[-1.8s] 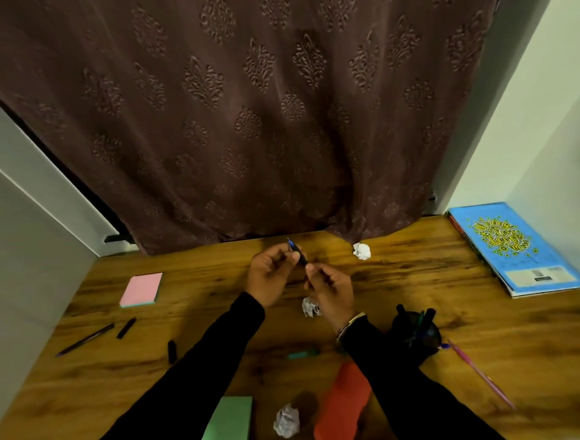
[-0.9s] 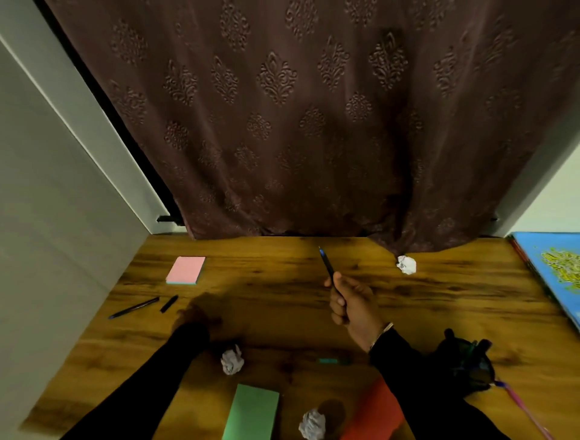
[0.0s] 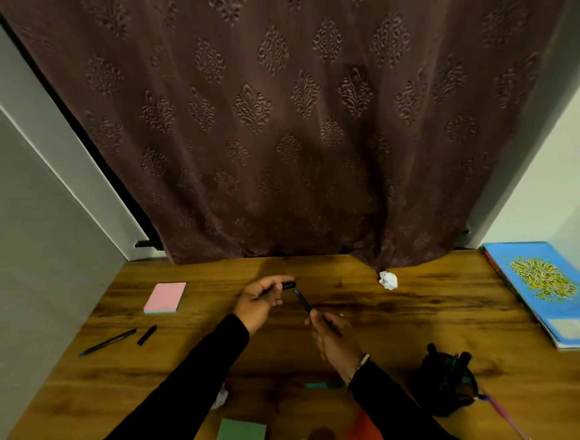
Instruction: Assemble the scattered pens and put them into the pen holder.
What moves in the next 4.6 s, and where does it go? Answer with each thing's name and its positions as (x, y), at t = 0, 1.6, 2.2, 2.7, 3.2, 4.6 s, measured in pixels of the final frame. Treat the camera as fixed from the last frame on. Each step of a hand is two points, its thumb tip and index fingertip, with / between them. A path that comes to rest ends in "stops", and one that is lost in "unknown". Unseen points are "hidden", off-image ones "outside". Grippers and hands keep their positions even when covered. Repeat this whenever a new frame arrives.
black pen: (109, 342) (109, 342) (109, 342) (109, 342) hidden (276, 291)
black pen cap: (147, 335) (147, 335) (142, 327) (139, 321) (143, 336) (242, 267)
left hand: (279, 284)/(293, 279) (360, 323)/(361, 311) (173, 332)/(168, 337) (138, 335)/(131, 328) (137, 345)/(145, 333) (254, 273)/(263, 277)
right hand: (314, 312)/(308, 328) (452, 324)/(453, 322) (285, 350)/(283, 345) (208, 342)/(204, 339) (184, 349)/(181, 346) (279, 299)/(269, 302)

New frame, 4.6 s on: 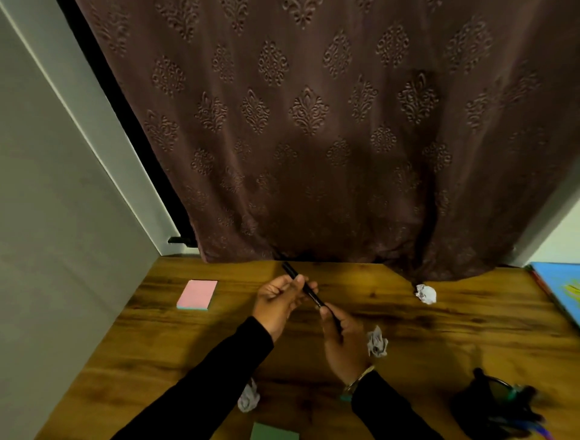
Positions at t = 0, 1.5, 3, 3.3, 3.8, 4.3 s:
green pen: hidden hidden (353, 399) (386, 377) hidden hidden
black pen holder: (492, 410) (492, 410) (492, 410) (492, 410) (492, 410) (538, 408)
left hand: (301, 279)/(307, 282) (430, 373)/(427, 359) (372, 402)/(361, 369) (386, 377)/(379, 372) (489, 402)/(463, 375) (535, 422)/(525, 381)
right hand: (324, 307)/(313, 309) (569, 435)/(577, 433) (536, 373)/(538, 369) (509, 362)/(512, 362) (574, 421)/(572, 405) (524, 421)/(530, 396)

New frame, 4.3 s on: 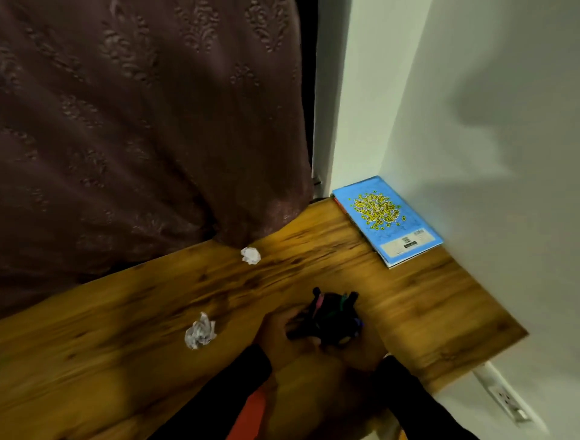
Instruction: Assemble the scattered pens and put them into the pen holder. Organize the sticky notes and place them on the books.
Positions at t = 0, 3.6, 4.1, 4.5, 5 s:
black pen holder: (332, 320) hidden hidden hidden (449, 253)
red eraser: (249, 417) hidden hidden hidden (227, 407)

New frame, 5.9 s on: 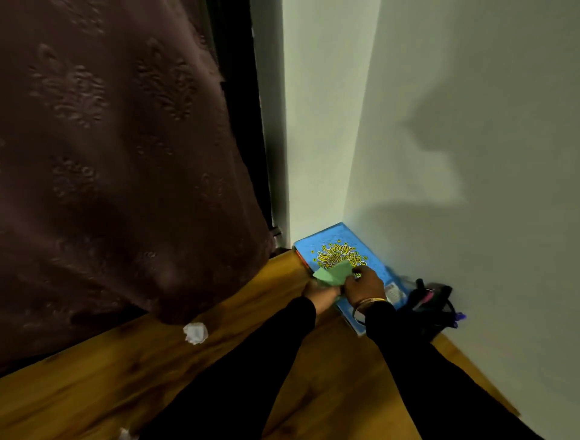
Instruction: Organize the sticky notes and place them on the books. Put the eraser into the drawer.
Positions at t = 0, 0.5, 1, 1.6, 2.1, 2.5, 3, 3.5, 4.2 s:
green sticky note pad: (333, 273) (354, 268) (373, 263) stops
left hand: (343, 293)/(341, 285) (357, 281)/(346, 276) (355, 279)/(355, 283) (300, 299)/(293, 289) (110, 410)/(103, 388) outside outside outside outside
right hand: (348, 279)/(349, 273) (368, 285)/(373, 276) (366, 272)/(368, 285) (304, 291)/(319, 291) (161, 394)/(171, 361) outside outside outside outside

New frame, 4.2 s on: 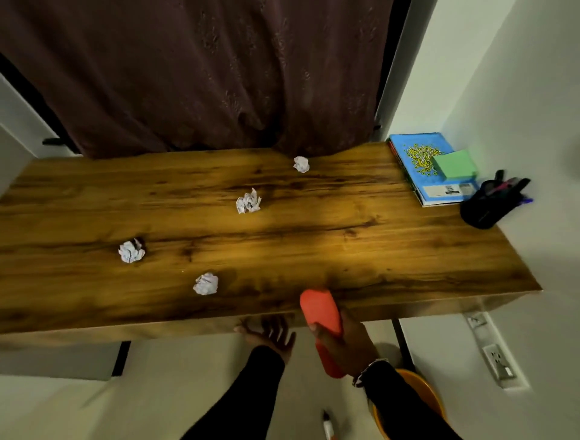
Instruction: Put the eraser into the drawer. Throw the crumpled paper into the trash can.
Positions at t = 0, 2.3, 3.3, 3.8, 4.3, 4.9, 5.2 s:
red eraser: (324, 328) (273, 334) hidden hidden hidden hidden hidden
crumpled paper ball: (248, 201) (248, 201) (248, 201) (248, 201) (248, 201) (262, 207) (262, 201)
crumpled paper ball: (131, 251) (131, 251) (131, 251) (131, 251) (140, 241) (199, 218) (229, 206)
crumpled paper ball: (206, 284) (206, 284) (206, 284) (206, 284) (216, 290) (309, 185) (287, 176)
wooden drawer: (399, 309) (391, 329) (384, 307) stops
left hand: (238, 319)/(270, 316) (244, 370)/(268, 370) (264, 342)/(266, 356) (187, 279)/(193, 295) (146, 237)/(143, 240) (267, 205)/(260, 203) (268, 200)/(262, 201)
right hand: (313, 325)/(325, 308) (319, 359)/(311, 293) (317, 322)/(315, 322) (233, 291)/(266, 263) (213, 288)/(212, 275) (294, 184)/(304, 177) (277, 181)/(286, 169)

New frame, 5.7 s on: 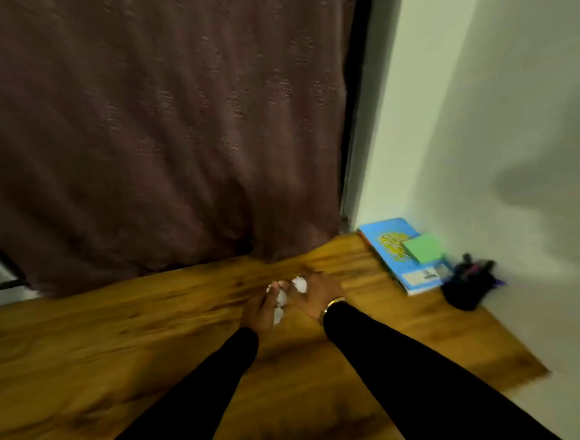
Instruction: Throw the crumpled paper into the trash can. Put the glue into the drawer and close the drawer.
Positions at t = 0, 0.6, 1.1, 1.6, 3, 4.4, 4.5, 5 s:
crumpled paper ball: (279, 296) outside hidden hidden hidden hidden hidden hidden
crumpled paper ball: (277, 315) outside hidden hidden hidden hidden hidden hidden
crumpled paper ball: (299, 284) outside outside hidden hidden hidden hidden hidden
wooden drawer: (409, 424) (409, 424) (409, 424) (409, 424) (409, 424) outside outside outside
left hand: (278, 281)/(285, 300) outside outside outside outside outside outside outside
right hand: (281, 281)/(299, 286) outside outside outside outside outside outside outside

